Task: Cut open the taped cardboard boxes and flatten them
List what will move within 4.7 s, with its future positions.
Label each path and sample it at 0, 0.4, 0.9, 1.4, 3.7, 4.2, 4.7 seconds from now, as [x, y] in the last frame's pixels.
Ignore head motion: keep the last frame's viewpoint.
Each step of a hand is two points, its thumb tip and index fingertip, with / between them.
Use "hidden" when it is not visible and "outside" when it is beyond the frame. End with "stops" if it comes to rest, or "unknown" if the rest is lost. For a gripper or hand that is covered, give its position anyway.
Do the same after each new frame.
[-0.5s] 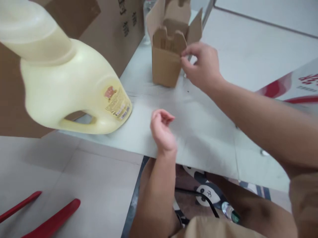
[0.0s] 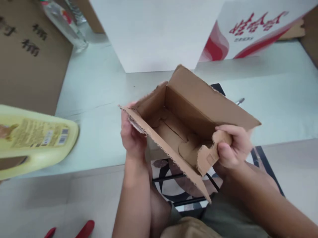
small brown cardboard box: [150, 98] [213, 126] [223, 133] [212, 131] [170, 108] [214, 103] [193, 113]

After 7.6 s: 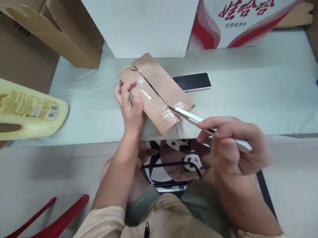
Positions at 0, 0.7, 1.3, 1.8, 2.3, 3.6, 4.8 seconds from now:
small brown cardboard box: [155, 95] [156, 95] [156, 94] [156, 92] [153, 95] [148, 92] [152, 92]
white utility knife: [209, 127] [223, 134] [231, 135] [267, 130] [225, 101] [226, 104] [226, 104]
left hand: [138, 95]/[135, 85] [139, 96]/[136, 85] [137, 95]/[135, 84] [137, 98]/[134, 84] [134, 93]/[131, 83] [119, 97]/[120, 105] [109, 104]/[130, 98]
right hand: [220, 140]/[208, 142] [245, 139]/[228, 145] [253, 140]/[233, 148] outside [212, 107]/[215, 98] [184, 108]/[186, 92] [193, 101]/[201, 82]

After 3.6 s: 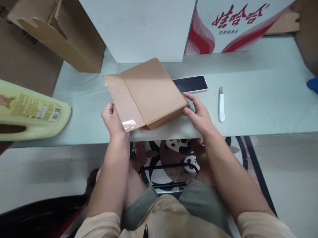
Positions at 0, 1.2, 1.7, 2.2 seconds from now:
small brown cardboard box: [147, 95] [150, 94] [151, 104] [147, 109]
left hand: [120, 100]/[121, 107] [110, 105]/[130, 100] [119, 102]/[115, 109] [105, 96]/[114, 101]
right hand: [182, 109]/[183, 94] [189, 102]/[196, 85] [202, 98]/[195, 91] [202, 103]/[197, 99]

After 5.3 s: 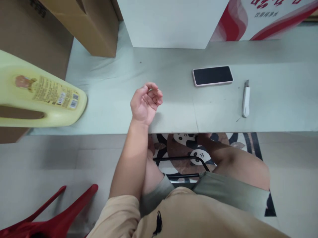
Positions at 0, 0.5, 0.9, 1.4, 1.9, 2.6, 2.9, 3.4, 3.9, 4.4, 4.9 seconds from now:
small brown cardboard box: [89, 23] [89, 23] [89, 23] [79, 36] [180, 88] [184, 114] [183, 116] [174, 112] [167, 68] [193, 79] [174, 94]
left hand: [144, 76]/[154, 89] [129, 73]/[140, 84] [107, 78]/[114, 83] [89, 82]/[101, 86] [66, 82]/[87, 77] [169, 70]/[169, 76] [181, 73]/[177, 68] [165, 82]/[165, 76] unknown

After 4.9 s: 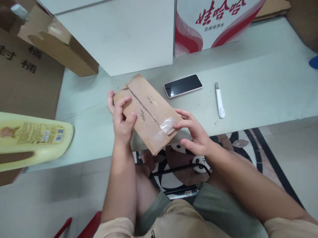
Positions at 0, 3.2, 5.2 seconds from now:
small brown cardboard box: [148, 112] [152, 115] [129, 103]
white utility knife: [219, 100] [206, 164] [210, 105]
right hand: [182, 140]/[174, 127] [210, 168]/[196, 162] [199, 118]/[202, 108]

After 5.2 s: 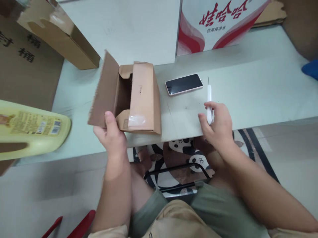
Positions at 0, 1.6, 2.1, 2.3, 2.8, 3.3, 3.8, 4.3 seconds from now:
small brown cardboard box: [132, 96] [168, 139] [170, 147] [169, 146] [150, 120] [154, 117] [156, 104] [155, 108]
white utility knife: [210, 102] [221, 98] stops
left hand: [108, 110]/[104, 109] [132, 112]/[146, 117] unknown
right hand: [199, 115]/[202, 106] [202, 124]/[190, 115] [203, 124]/[187, 117] [204, 121]/[192, 108] [195, 116]/[193, 104] [194, 115]/[197, 102] [164, 140]/[168, 129] [161, 138]/[165, 139]

